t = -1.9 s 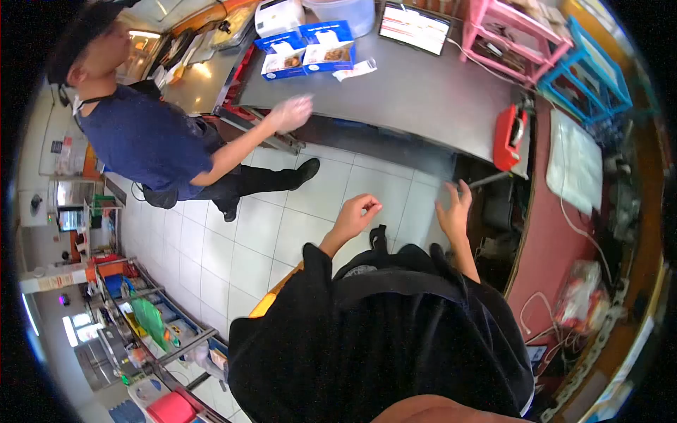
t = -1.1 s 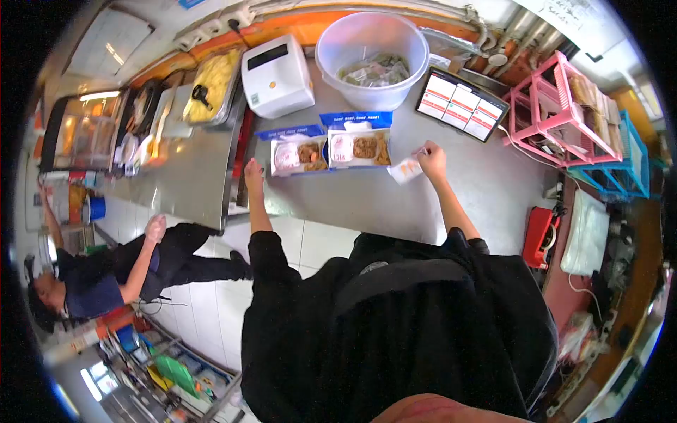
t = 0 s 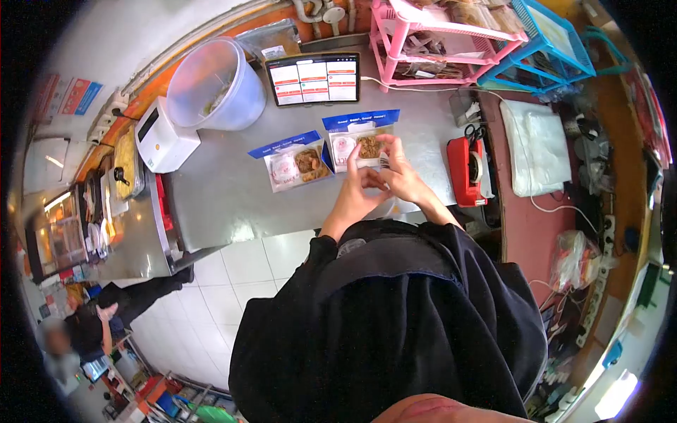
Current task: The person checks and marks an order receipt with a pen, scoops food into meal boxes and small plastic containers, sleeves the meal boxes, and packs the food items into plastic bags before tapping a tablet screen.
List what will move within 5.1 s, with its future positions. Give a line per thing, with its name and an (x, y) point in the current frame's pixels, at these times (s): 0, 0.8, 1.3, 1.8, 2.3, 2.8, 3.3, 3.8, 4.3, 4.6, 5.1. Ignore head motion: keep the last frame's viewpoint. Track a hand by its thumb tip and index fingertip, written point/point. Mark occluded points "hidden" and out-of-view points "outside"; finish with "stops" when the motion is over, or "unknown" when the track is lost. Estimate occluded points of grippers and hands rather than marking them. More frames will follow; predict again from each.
paper order receipt: (295, 192) (274, 220) (312, 185) (385, 177) (395, 185) (409, 171) (392, 152) (348, 158) (344, 163) (373, 200) (391, 176)
black pen: hidden hidden hidden hidden (487, 153) (477, 208) (495, 171) (487, 60) (458, 98) (444, 117) (491, 153)
clear packet of brown sauce: hidden hidden hidden hidden hidden hidden hidden hidden hidden (415, 129) (413, 149)
left hand: (392, 193)/(364, 147) (294, 224)/(271, 208) (330, 200)/(304, 170) (401, 197)/(369, 153) (415, 203)/(379, 158) (434, 195)/(401, 151) (418, 177)/(390, 133) (369, 170)/(343, 137) (366, 176)/(356, 151) (387, 207)/(385, 188) (401, 184)/(405, 169)
right hand: (381, 170)/(378, 139) (322, 112)/(328, 103) (418, 79)/(414, 71) (473, 137)/(481, 138) (501, 139)/(501, 124) (439, 199)/(436, 192) (461, 126)/(460, 120) (469, 30)/(465, 24) outside (455, 125)/(450, 111) (501, 159)/(501, 154)

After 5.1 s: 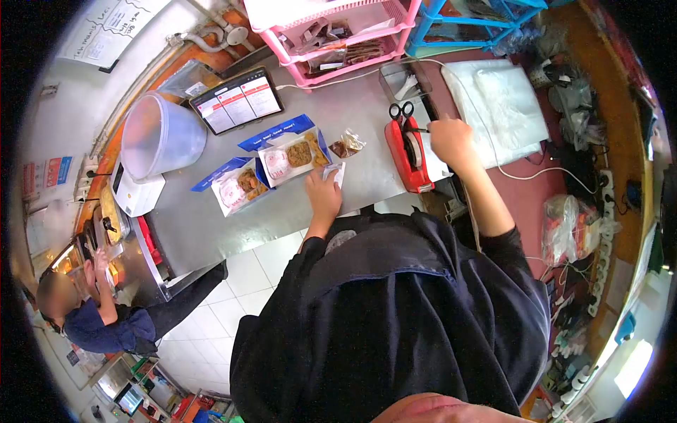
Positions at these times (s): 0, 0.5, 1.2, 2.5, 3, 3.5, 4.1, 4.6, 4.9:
paper order receipt: (335, 174) (334, 192) (334, 192) (334, 192) (334, 192) (334, 192) (334, 192) (336, 188) (328, 203)
black-handled scissors: (402, 113) (412, 100) (428, 79) (375, 72) (362, 74) (362, 75) (434, 116) (414, 116) (404, 117)
clear packet of brown sauce: (345, 145) (345, 145) (345, 145) (345, 145) (345, 145) (345, 145) (345, 145) (345, 145) (332, 150)
left hand: (335, 184)/(334, 169) (341, 81)/(306, 71) (335, 81)/(332, 81) (340, 84)/(339, 81) (342, 86)/(341, 83) (346, 91)/(347, 87) (347, 127)/(331, 110) (331, 196)/(320, 189) (322, 207)/(319, 203)
right hand: (435, 135)/(436, 128) (394, 111)/(396, 110) (443, 84)/(438, 76) (378, 81)/(386, 81) (362, 87)/(372, 81) (362, 88)/(374, 84) (447, 103)/(445, 93) (400, 117)/(398, 115) (338, 152)/(334, 142)

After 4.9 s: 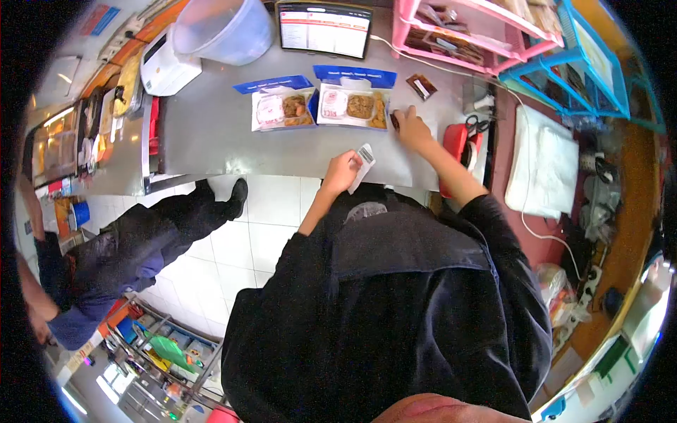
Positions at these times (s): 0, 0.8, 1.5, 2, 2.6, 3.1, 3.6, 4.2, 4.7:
paper order receipt: (362, 166) (225, 171) (136, 159) (125, 154) (121, 153) (99, 156) (95, 112) (111, 108) (110, 112)
clear packet of brown sauce: (397, 119) (307, 89) hidden hidden hidden hidden hidden hidden hidden
black measuring scoop: (120, 93) (120, 93) (120, 93) (120, 93) (120, 93) (120, 93) (118, 73) (123, 96) (124, 100)
left hand: (360, 167)/(357, 162) (255, 184)/(223, 161) (173, 178)/(144, 144) (157, 178)/(134, 138) (149, 164)/(132, 143) (116, 157)/(110, 153) (118, 102)/(103, 110) (133, 100)/(126, 103) (130, 105)/(124, 105)
right hand: (400, 125)/(400, 114) (417, 85)/(430, 82) (263, 96)/(260, 95) (270, 98)/(273, 96) (240, 140)/(236, 133) (118, 105)/(124, 92) (120, 90)/(125, 80) (126, 100)/(127, 95) (128, 103)/(127, 99)

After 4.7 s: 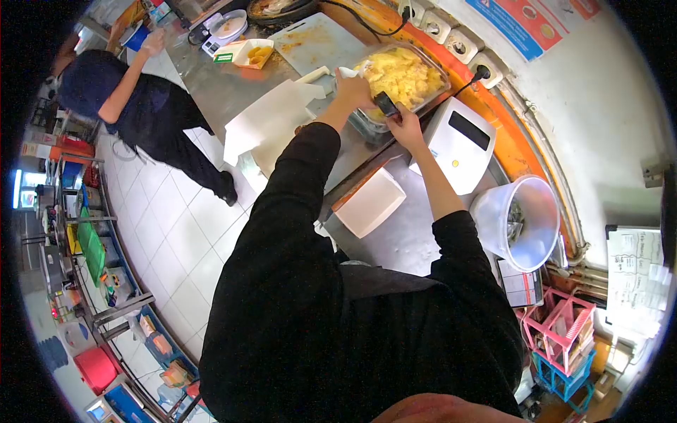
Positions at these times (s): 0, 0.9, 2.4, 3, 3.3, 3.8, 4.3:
paper order receipt: (347, 74) (348, 74) (326, 83) (328, 82) (329, 79) (458, 258) (462, 262)
black measuring scoop: (385, 104) (395, 99) (379, 111) (439, 175) (465, 306) (471, 317) (469, 319)
left hand: (373, 109)/(360, 89) (361, 105)/(361, 76) (365, 122)/(335, 78) (364, 110)/(349, 85) (352, 96)/(336, 77) (456, 290)/(458, 265) (459, 301)/(471, 284)
right hand: (387, 118)/(391, 112) (398, 110)/(406, 111) (389, 108)/(391, 116) (451, 186)/(446, 201) (466, 314)/(458, 323) (469, 324)/(461, 326) (467, 325)/(459, 321)

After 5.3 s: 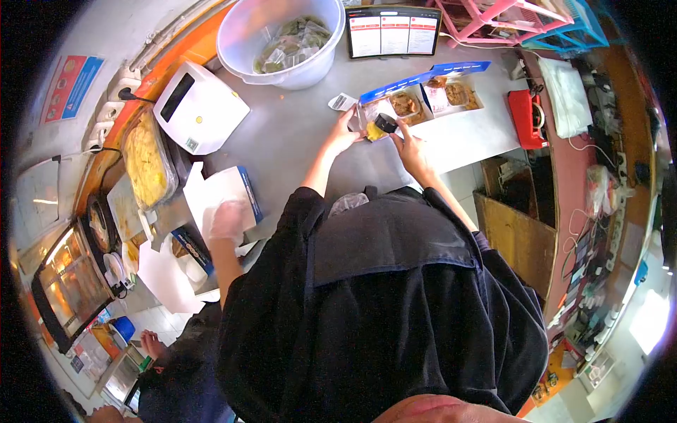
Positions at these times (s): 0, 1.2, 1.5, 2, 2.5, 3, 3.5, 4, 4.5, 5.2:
paper order receipt: (343, 103) (138, 255) (125, 225) (135, 199) (135, 198) (134, 200) (135, 198) (136, 195) (135, 196) (124, 224)
black measuring scoop: (385, 124) (150, 189) (158, 183) (162, 188) (156, 177) (151, 188) (148, 183) (159, 184) (159, 184) (149, 177)
left hand: (364, 134)/(356, 105) (157, 243)/(146, 239) (149, 213)/(132, 219) (169, 187)/(139, 197) (168, 186)/(138, 197) (167, 187)/(135, 198) (168, 187)/(138, 198) (169, 186)/(139, 195) (170, 185)/(140, 195) (156, 203)/(132, 206)
right hand: (392, 136)/(398, 123) (158, 186)/(150, 178) (159, 172)/(159, 183) (162, 187)/(163, 182) (156, 174)/(158, 168) (155, 187)/(149, 185) (151, 178)/(146, 172) (162, 187)/(160, 178) (160, 179)/(154, 182) (156, 160)/(163, 160)

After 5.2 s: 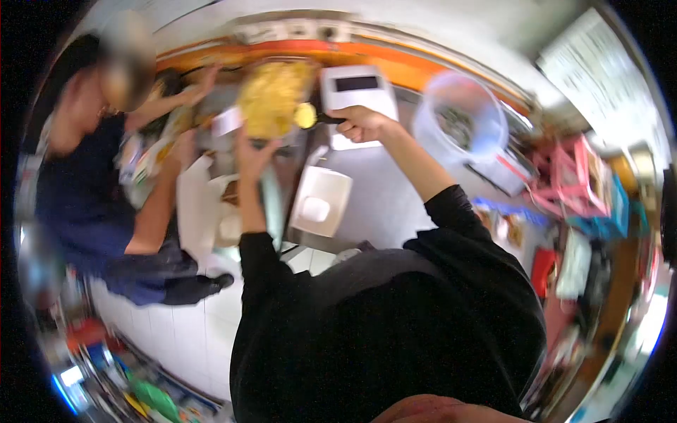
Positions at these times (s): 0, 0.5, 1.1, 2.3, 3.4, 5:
paper order receipt: (226, 122) (488, 235) (486, 222) (497, 205) (501, 211) (307, 178)
black measuring scoop: (307, 115) (523, 264) (532, 240) (531, 241) (511, 238) (276, 137)
left hand: (280, 140)/(250, 117) (488, 257)/(480, 255) (491, 237)/(483, 233) (489, 225)/(491, 224) (487, 230)/(497, 226) (346, 213)/(323, 178)
right hand: (329, 112)/(335, 118) (516, 271)/(514, 280) (522, 243)/(520, 250) (523, 246)/(517, 243) (503, 246)/(503, 239) (457, 108)/(460, 105)

